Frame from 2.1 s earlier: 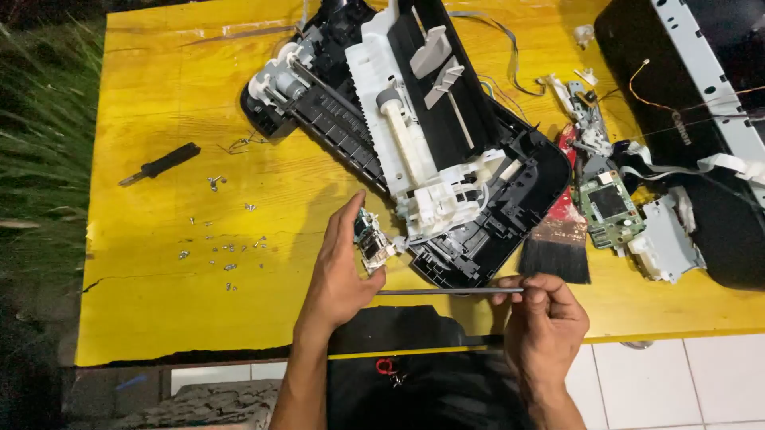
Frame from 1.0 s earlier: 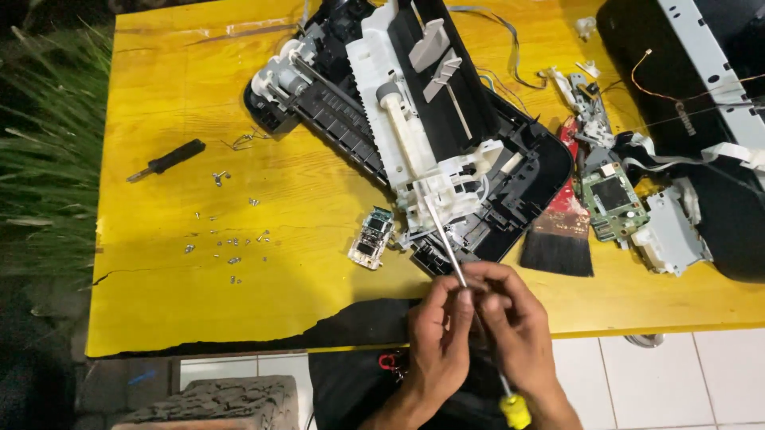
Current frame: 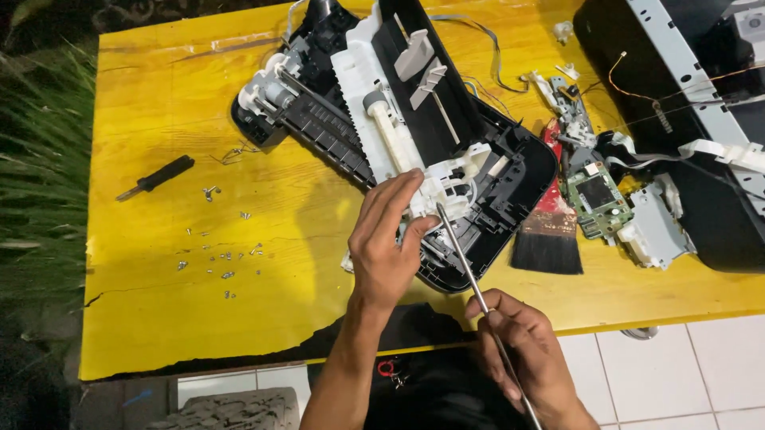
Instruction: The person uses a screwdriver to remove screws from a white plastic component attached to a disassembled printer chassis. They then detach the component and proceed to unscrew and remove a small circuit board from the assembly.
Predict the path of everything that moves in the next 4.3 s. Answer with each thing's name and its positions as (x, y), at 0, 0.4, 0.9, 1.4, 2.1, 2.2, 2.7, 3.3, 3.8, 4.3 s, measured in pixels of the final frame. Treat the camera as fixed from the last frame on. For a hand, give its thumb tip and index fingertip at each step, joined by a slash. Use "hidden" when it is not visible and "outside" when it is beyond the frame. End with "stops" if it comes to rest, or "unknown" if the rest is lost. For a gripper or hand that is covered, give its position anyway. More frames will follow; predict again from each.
long yellow-handled screwdriver: (497, 340) (488, 343) (481, 337) (475, 335) (492, 337) (493, 337) (491, 339) (487, 340) (491, 343) (504, 341)
left hand: (432, 213)/(418, 179) (432, 218)/(413, 186) (430, 218)/(426, 192) (426, 219)/(426, 193) (426, 219)/(426, 194) (426, 219)/(427, 196) (429, 218)/(429, 195) (429, 218)/(428, 195) (432, 222)/(433, 197) (407, 253)/(385, 230)
right hand: (490, 312)/(464, 318) (479, 307)/(445, 295) (473, 308)/(441, 292) (460, 308)/(435, 293) (470, 285)/(448, 281) (467, 286)/(441, 279) (457, 283)/(458, 315) (452, 270)/(438, 277) (441, 267)/(452, 282) (461, 250)/(442, 258)

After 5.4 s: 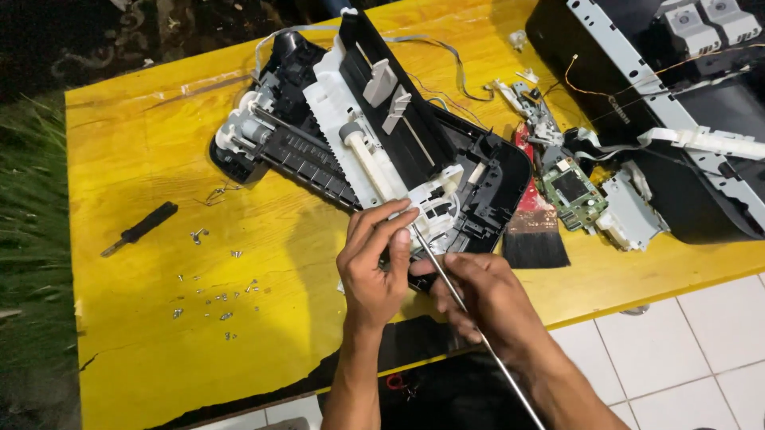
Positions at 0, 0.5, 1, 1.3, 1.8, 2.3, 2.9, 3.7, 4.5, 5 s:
long yellow-handled screwdriver: (489, 346) (502, 340) (485, 351) (491, 352) (485, 359) (479, 360) (470, 360) (484, 351) (481, 355) (487, 354)
left hand: (405, 231)/(417, 211) (405, 231)/(420, 214) (405, 233)/(418, 215) (405, 232)/(418, 215) (408, 231)/(419, 212) (410, 233)/(418, 212) (407, 233)/(417, 210) (487, 344)/(471, 362) (485, 339)/(501, 362) (478, 350)/(499, 360)
right hand: (445, 255)/(413, 266) (443, 257)/(432, 267) (425, 244)/(419, 261) (428, 247)/(417, 263) (432, 241)/(415, 256) (420, 254)/(415, 265) (417, 256)/(414, 256) (451, 257)/(456, 250) (431, 270)/(409, 272) (436, 266)/(414, 267)

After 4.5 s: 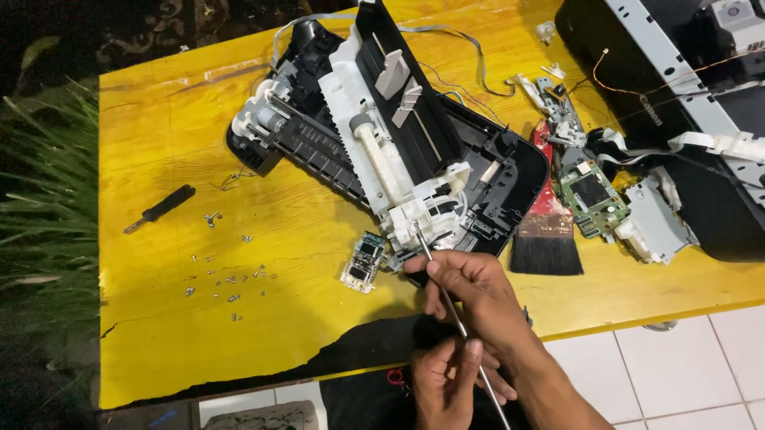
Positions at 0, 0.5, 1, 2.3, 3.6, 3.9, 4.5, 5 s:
long yellow-handled screwdriver: (473, 356) (480, 356) (465, 352) (397, 356) (384, 327) (382, 326) (374, 319) (299, 290)
left hand: (480, 340)/(496, 364) (472, 351)/(494, 362) (465, 344)/(495, 366) (308, 265)/(319, 250) (217, 243)/(211, 237) (218, 250)/(211, 238) (256, 279)/(266, 273) (311, 296)/(298, 281)
right hand: (428, 266)/(406, 267) (432, 262)/(411, 262) (423, 269)/(428, 261) (343, 289)/(326, 303) (316, 270)/(285, 245) (316, 274)/(287, 249) (329, 258)/(300, 231) (308, 301)/(292, 263)

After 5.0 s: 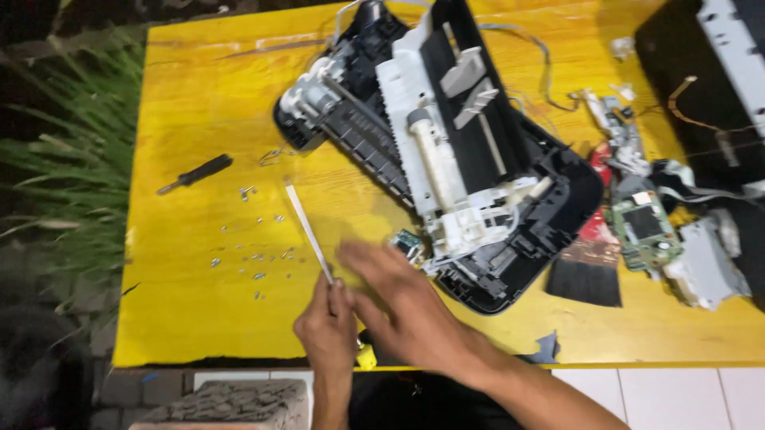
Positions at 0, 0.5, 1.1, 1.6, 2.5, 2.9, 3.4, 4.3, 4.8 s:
white and black paper feed assembly: (455, 137) (455, 137) (459, 136) (457, 134) (455, 137) (455, 137) (454, 137) (442, 147) (442, 146)
left hand: (339, 286)/(328, 269) (349, 277)/(335, 255) (436, 213)/(474, 220) (440, 210)/(464, 224) (444, 257)/(424, 223) (466, 264)/(434, 251) (471, 258)/(446, 254) (469, 282)/(458, 265) (465, 290)/(457, 273)
right hand: (350, 297)/(337, 255) (451, 269)/(508, 218) (482, 235)/(480, 226) (482, 231)/(478, 233) (497, 249)/(526, 222) (494, 251)/(512, 226) (494, 248)/(516, 222) (508, 242)/(523, 228) (510, 239)/(524, 230)

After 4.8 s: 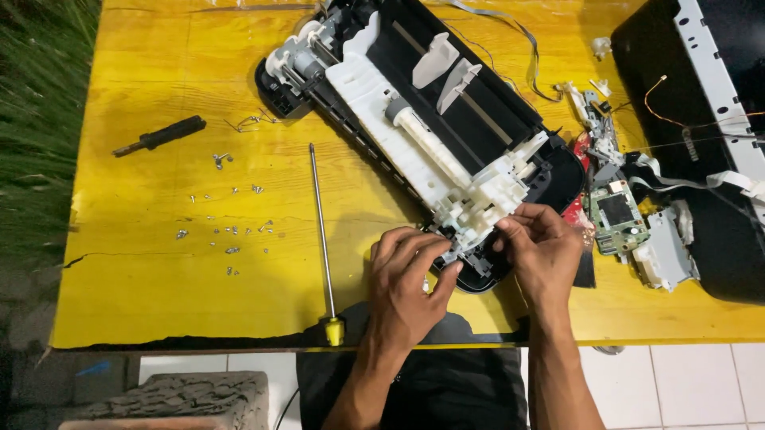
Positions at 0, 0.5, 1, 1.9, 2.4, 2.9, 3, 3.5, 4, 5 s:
long yellow-handled screwdriver: (324, 245) (324, 245) (322, 242) (569, 289) (524, 350) (527, 349) (525, 350) (533, 351) (533, 342) (551, 349)
left hand: (458, 263)/(452, 245) (458, 247)/(456, 240) (351, 228)/(339, 214) (541, 328)/(551, 328) (459, 268)/(441, 232) (464, 267)/(443, 235) (471, 270)/(453, 242) (446, 267)/(452, 244) (443, 277)/(450, 248) (441, 283)/(454, 249)
right hand: (498, 218)/(511, 210) (504, 214)/(511, 213) (514, 223)/(519, 225) (568, 279)/(555, 261) (502, 299)/(474, 303) (500, 303)/(473, 292) (497, 307)/(471, 289) (496, 302)/(468, 290) (490, 298)/(486, 277) (496, 286)/(485, 291)

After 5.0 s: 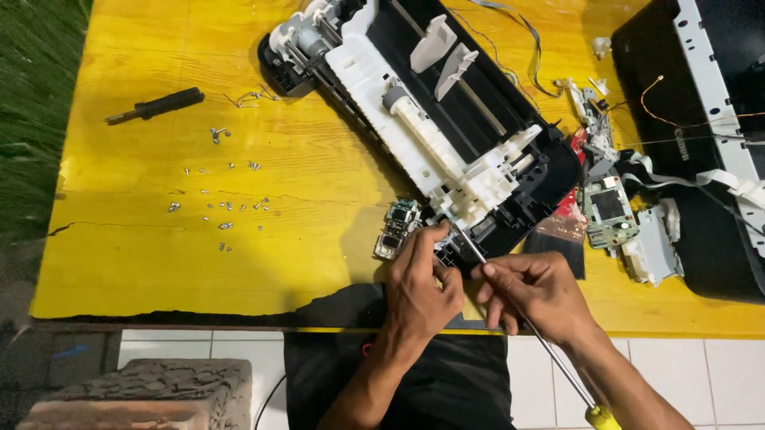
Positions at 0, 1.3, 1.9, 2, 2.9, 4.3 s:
long yellow-handled screwdriver: (538, 334) (541, 324) (544, 329) (544, 333) (531, 310) (515, 301)
left hand: (434, 264)/(449, 230) (436, 267)/(450, 236) (441, 256)/(445, 225) (461, 253)/(454, 259) (470, 221)/(455, 247) (425, 204)/(429, 179)
right hand: (488, 269)/(476, 274) (477, 267)/(480, 270) (487, 251)/(478, 263) (484, 250)/(474, 266) (471, 241)/(464, 252) (466, 231)/(453, 236)

